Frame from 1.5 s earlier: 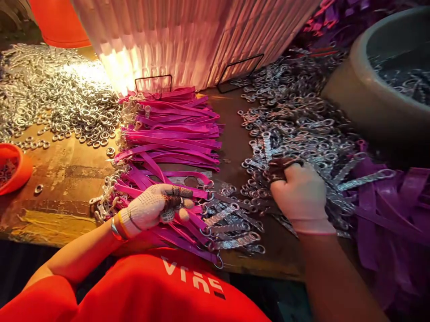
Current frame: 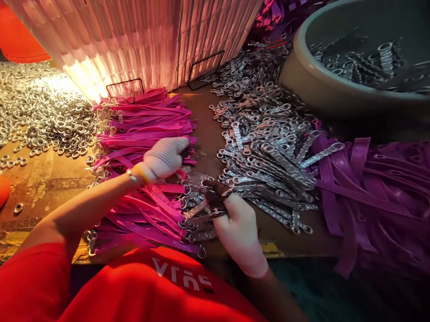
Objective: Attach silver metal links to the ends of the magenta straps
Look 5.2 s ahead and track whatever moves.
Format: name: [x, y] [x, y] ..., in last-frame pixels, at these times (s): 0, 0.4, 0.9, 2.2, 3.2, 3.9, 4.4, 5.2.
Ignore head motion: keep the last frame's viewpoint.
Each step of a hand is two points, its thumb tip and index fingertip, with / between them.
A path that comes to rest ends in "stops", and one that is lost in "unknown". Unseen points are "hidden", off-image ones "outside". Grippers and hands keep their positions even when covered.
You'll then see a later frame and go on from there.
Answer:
magenta strap: [142, 150] [138, 181] [136, 185] [143, 178] hidden hidden hidden hidden
silver metal link: [218, 192] [175, 198] [178, 204] [202, 201] hidden hidden hidden hidden
silver metal link: hidden hidden hidden [288, 152] [269, 174] [156, 213] [181, 196] [180, 198]
silver metal ring: hidden hidden hidden hidden [128, 227] [144, 215] [153, 209] [167, 193]
left hand: [186, 154]/[187, 157] [164, 198]/[153, 214] [156, 220]/[157, 222] [170, 203]/[166, 212] [122, 186]/[150, 189] [140, 181]/[163, 185] [156, 213]/[159, 209] [160, 189]/[163, 196]
right hand: [216, 202]/[202, 185] [179, 216]/[173, 215] [181, 225]/[172, 223] [267, 159]/[276, 156] [256, 175]/[250, 167] [163, 233]/[145, 220] [167, 203]/[159, 187] [182, 209]/[178, 210]

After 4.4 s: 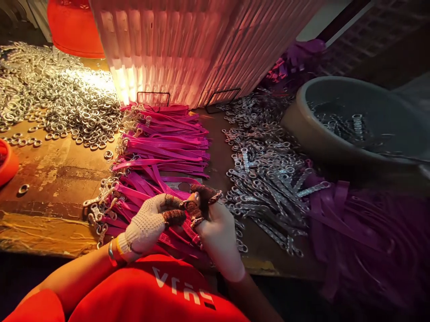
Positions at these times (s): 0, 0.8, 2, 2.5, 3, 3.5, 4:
magenta strap: hidden hidden [168, 167] [164, 172] [163, 175] [164, 180] [187, 197]
silver metal link: [210, 199] [203, 203] [211, 199] [198, 206] [206, 205] [215, 205] [219, 204]
silver metal ring: [180, 207] [194, 195] hidden hidden hidden hidden hidden
left hand: [186, 212]/[184, 209] [187, 191]/[189, 198] [206, 193]/[189, 203] [191, 205]/[178, 214] [193, 205]/[181, 213] [182, 215]/[182, 221] [185, 188]/[181, 186]
right hand: [194, 204]/[188, 188] [205, 213]/[199, 214] [211, 215]/[199, 200] [198, 216]/[191, 212] [202, 221]/[194, 213] [198, 222]/[196, 223] [213, 218]/[209, 213]

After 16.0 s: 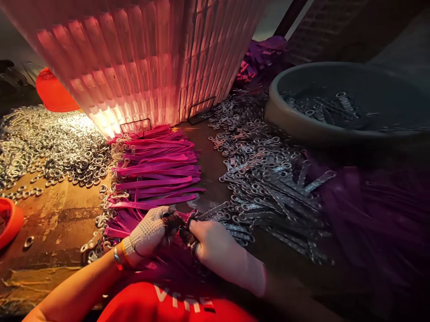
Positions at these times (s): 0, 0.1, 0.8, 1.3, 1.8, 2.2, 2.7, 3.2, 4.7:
magenta strap: [144, 211] [141, 206] [146, 202] [145, 205] [146, 205] [149, 202] hidden hidden hidden
silver metal link: [190, 219] [205, 212] [208, 211] [195, 210] [209, 212] [213, 210] hidden hidden hidden
silver metal link: hidden hidden hidden hidden hidden [273, 184] [278, 180] [205, 206] [211, 208]
handful of silver rings: hidden hidden [171, 219] [168, 222] [165, 226] [162, 229] [165, 241] [171, 244] [176, 233]
left hand: [180, 212]/[175, 225] [182, 207]/[179, 216] [190, 208]/[186, 215] [181, 222]/[183, 227] [178, 226]/[178, 234] [181, 209]/[183, 209] [184, 215]/[187, 225] [188, 225]/[181, 235] [192, 211]/[186, 223]
right hand: [192, 233]/[189, 236] [205, 226]/[196, 223] [211, 225]/[197, 217] [205, 229]/[194, 224] [197, 239]/[194, 239] [264, 192]/[262, 188] [260, 186]/[257, 182] [198, 241]/[195, 237] [212, 235]/[204, 234]

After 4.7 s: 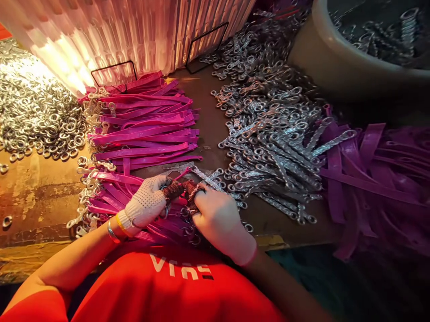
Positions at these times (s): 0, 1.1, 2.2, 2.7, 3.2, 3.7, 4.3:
magenta strap: [134, 180] [143, 182] [133, 184] [133, 184] [136, 183] [138, 182] hidden
silver metal link: hidden hidden [282, 140] [267, 149] [211, 189] [203, 206] [210, 183]
handful of silver rings: [165, 208] [168, 214] [155, 223] [160, 220] [178, 219] hidden hidden
left hand: [183, 184]/[176, 197] [179, 203]/[179, 210] [175, 194]/[175, 206] [182, 191]/[181, 198] [197, 193]/[192, 198] [190, 199]/[186, 208] [177, 149]/[182, 145]
right hand: [203, 206]/[195, 205] [195, 213]/[194, 216] [279, 145]/[281, 145] [268, 157]/[259, 161] [202, 205]/[186, 191] [201, 215]/[198, 215] [210, 198]/[196, 187]

